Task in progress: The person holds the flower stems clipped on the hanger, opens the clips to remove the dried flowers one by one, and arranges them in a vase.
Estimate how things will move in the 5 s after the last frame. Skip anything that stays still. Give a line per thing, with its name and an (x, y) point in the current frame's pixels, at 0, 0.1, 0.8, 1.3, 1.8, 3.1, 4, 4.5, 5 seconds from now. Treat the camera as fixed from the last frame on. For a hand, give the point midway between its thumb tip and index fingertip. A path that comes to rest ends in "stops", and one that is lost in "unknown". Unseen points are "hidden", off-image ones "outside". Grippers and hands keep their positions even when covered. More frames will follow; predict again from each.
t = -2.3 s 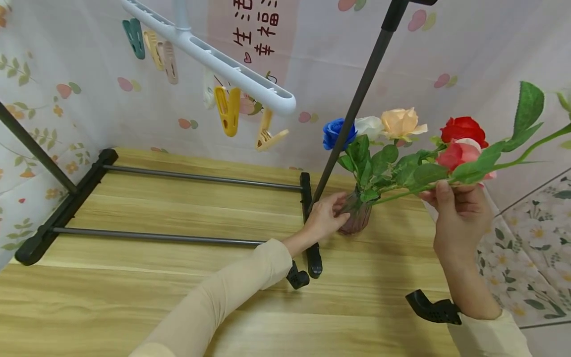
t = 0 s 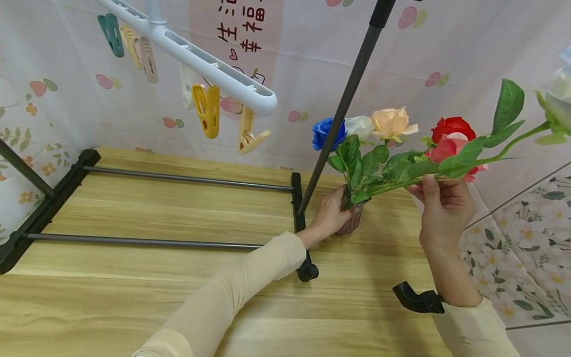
pale blue rose with leafy stem: (482, 162) (479, 161) (465, 162) (455, 162) (448, 163) (439, 162) (433, 161) stops
right hand: (430, 175) (429, 175) (419, 177) (413, 180) (410, 182) (402, 182) (397, 186) stops

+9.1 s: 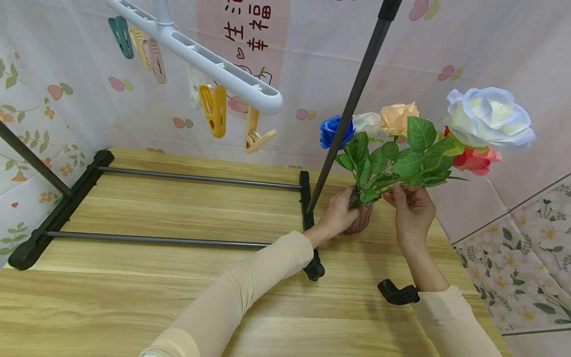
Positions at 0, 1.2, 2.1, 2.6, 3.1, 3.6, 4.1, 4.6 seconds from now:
pale blue rose with leafy stem: (436, 161) (434, 161) (431, 162) (430, 162) (427, 162) (424, 162) stops

